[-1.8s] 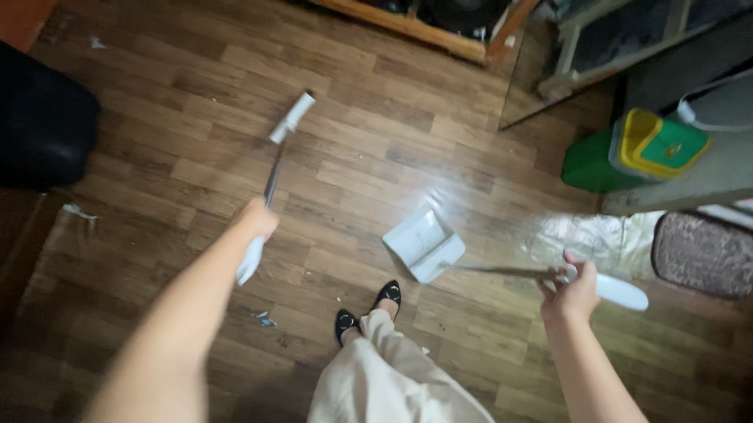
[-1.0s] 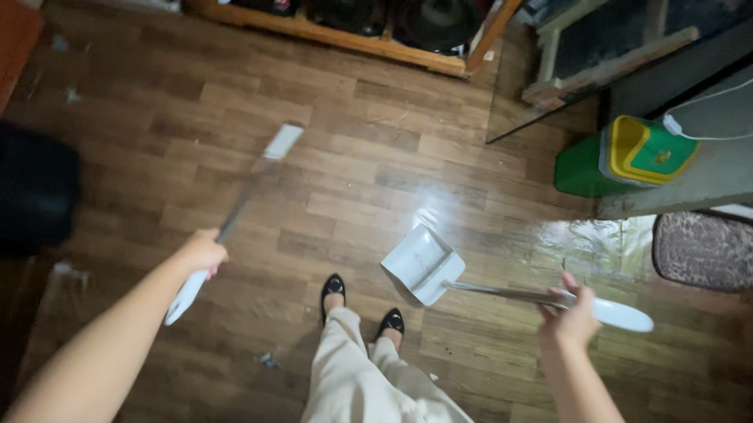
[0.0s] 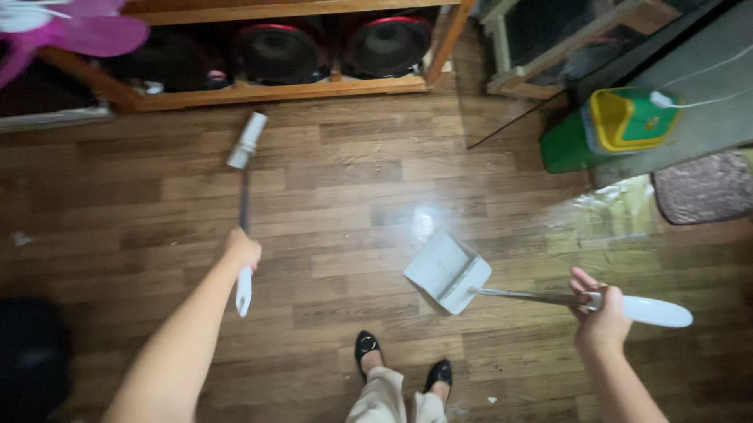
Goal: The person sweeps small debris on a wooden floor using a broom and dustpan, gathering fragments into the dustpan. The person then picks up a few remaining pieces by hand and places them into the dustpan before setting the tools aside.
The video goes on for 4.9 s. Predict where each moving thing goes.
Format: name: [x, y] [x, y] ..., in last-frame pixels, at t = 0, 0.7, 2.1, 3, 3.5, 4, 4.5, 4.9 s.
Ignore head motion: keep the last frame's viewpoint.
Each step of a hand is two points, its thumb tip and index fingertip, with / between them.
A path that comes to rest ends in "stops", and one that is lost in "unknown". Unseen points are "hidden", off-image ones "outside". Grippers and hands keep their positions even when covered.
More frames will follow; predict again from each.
white broom with metal handle: [245, 202] [329, 250] [433, 360] [469, 392] [566, 344] [576, 331] [548, 342] [389, 379]
white long-handled dustpan: [468, 286] [485, 283] [549, 337] [588, 361] [579, 372] stops
left hand: [251, 249]/[248, 242] [275, 293]/[294, 261] [382, 406]/[395, 380] outside outside outside outside outside/[357, 413]
right hand: [603, 287]/[594, 282] [627, 307]/[613, 307] [621, 345]/[602, 334] [703, 376]/[678, 351] [513, 326]/[512, 347] [523, 313]/[522, 337] [506, 315]/[504, 340] [673, 364]/[660, 352]

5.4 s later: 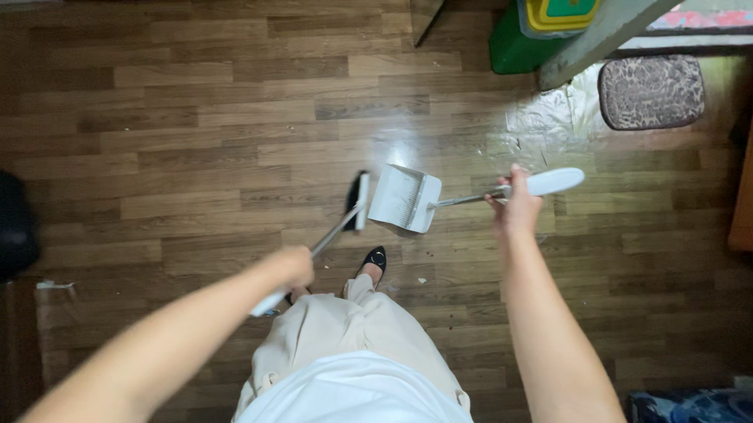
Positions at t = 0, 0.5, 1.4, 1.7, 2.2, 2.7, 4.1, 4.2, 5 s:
white broom with metal handle: [326, 241] [295, 181] [401, 227] [357, 175] [373, 212] [261, 253] [191, 319] [167, 331] [158, 311]
white long-handled dustpan: [426, 204] [469, 217] [479, 241] [481, 245] [484, 240] [458, 221] [241, 223] [231, 222] [201, 195]
left hand: [295, 274]/[294, 272] [287, 220]/[286, 215] [370, 261]/[372, 254] [309, 190]/[320, 183] [336, 236]/[341, 230] [249, 286]/[246, 282] [187, 381]/[188, 350] [162, 398]/[158, 365] [153, 376]/[160, 343]
right hand: [522, 169]/[516, 175] [566, 198]/[560, 203] [594, 232]/[585, 231] [631, 273]/[627, 272] [606, 253]/[596, 247] [558, 215]/[555, 208] [330, 133]/[332, 132] [319, 121]/[320, 122] [251, 84]/[257, 85]

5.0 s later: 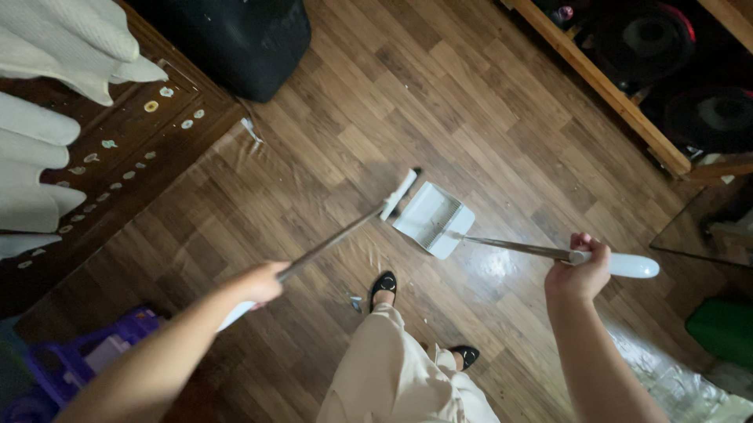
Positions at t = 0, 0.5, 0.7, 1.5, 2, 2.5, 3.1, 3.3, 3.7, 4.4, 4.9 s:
white broom with metal handle: [321, 247] [303, 227] [334, 219] [337, 174] [400, 120] [400, 172] [390, 248] [333, 210] [402, 332] [429, 358] [335, 313]
white long-handled dustpan: [452, 233] [454, 223] [457, 222] [478, 222] [505, 237] [512, 259] [530, 298] [533, 323] [529, 367] outside outside
left hand: [273, 287]/[295, 265] [290, 267]/[298, 239] [297, 269]/[309, 240] [291, 198]/[311, 179] [391, 143]/[384, 131] [336, 193]/[363, 171] [338, 283]/[362, 258] [285, 251]/[293, 232] [367, 368]/[367, 359] [396, 381]/[394, 370] [303, 353]/[299, 359]
right hand: [594, 243]/[595, 246] [601, 229]/[599, 233] [600, 230]/[595, 231] [634, 256]/[627, 253] [665, 312]/[661, 305] [666, 332]/[658, 326] [663, 376]/[658, 374] [687, 404]/[676, 402] [587, 383]/[582, 364] outside outside

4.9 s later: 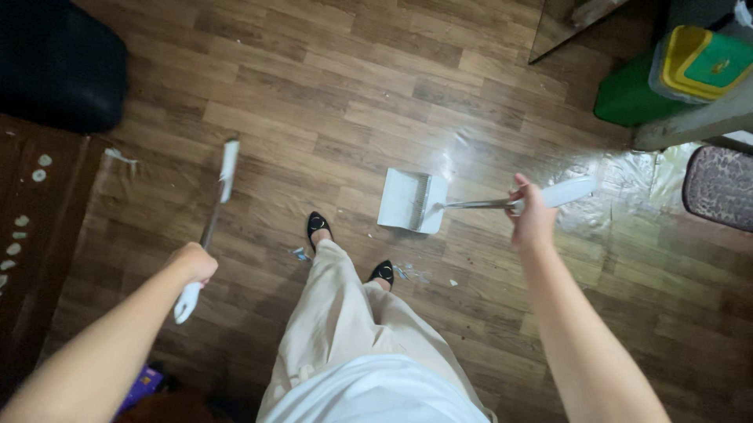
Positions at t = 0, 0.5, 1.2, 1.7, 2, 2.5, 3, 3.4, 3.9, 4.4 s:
white broom with metal handle: [211, 226] [291, 249] [268, 267] [114, 370] [202, 313] [37, 332] [56, 264] [163, 259] [111, 243] [273, 317]
white long-handled dustpan: [433, 206] [433, 204] [374, 211] [295, 227] [266, 231] [240, 216] [250, 219] [297, 242] [323, 264] [389, 321]
left hand: [202, 268]/[205, 275] [272, 297]/[279, 276] [263, 316]/[269, 298] [149, 389]/[153, 389] [196, 363]/[202, 341] [64, 355]/[62, 357] [35, 327]/[40, 295] [168, 308]/[164, 289] [82, 294]/[92, 279] [248, 357]/[256, 346]
right hand: [525, 186]/[517, 185] [509, 178]/[498, 175] [462, 161]/[460, 160] [401, 164]/[401, 169] [347, 166]/[346, 164] [330, 158]/[331, 160] [367, 179]/[369, 180] [397, 242]/[402, 233] [458, 299]/[455, 293] [477, 332]/[470, 328]

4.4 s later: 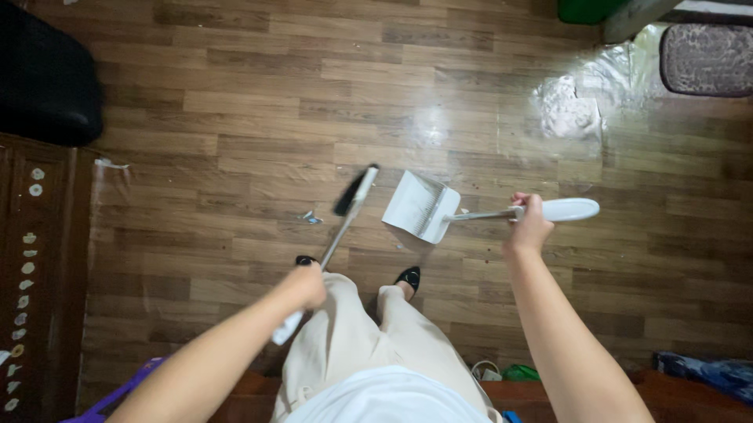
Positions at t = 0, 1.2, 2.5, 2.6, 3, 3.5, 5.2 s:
white broom with metal handle: [332, 247] [301, 233] [414, 184] [411, 203] [421, 204] [495, 255] [586, 321]
white long-handled dustpan: [442, 216] [527, 250] [575, 250] [602, 251] [654, 299] [691, 323] outside
left hand: [320, 286]/[323, 277] [283, 269]/[277, 270] [375, 206]/[371, 196] [385, 217]/[382, 207] [392, 197]/[403, 196] [463, 244]/[470, 247] [560, 321]/[565, 311]
right hand: [531, 196]/[523, 195] [647, 272]/[638, 267] [724, 385]/[709, 382] [749, 404]/[732, 400] outside outside outside

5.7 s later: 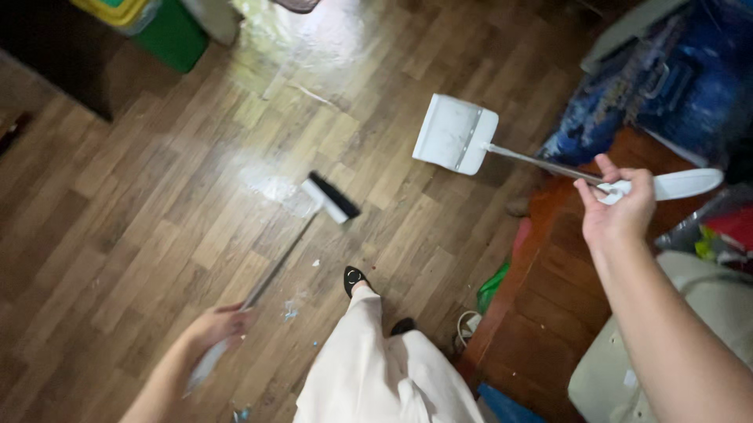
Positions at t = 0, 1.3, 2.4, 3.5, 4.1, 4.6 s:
white broom with metal handle: [273, 271] [227, 304] [322, 335] [285, 340] [337, 288] [310, 284]
white long-handled dustpan: [479, 143] [351, 201] [357, 204] [371, 198] [391, 187] [402, 181]
left hand: [252, 311]/[254, 305] [249, 330]/[247, 331] [337, 370]/[336, 371] [294, 383]/[288, 374] [340, 342]/[327, 330] [331, 311]/[326, 310]
right hand: [629, 171]/[624, 171] [394, 158]/[400, 168] [395, 154]/[396, 162] [433, 127]/[437, 131] [434, 125]/[435, 131] [466, 98]/[466, 105]

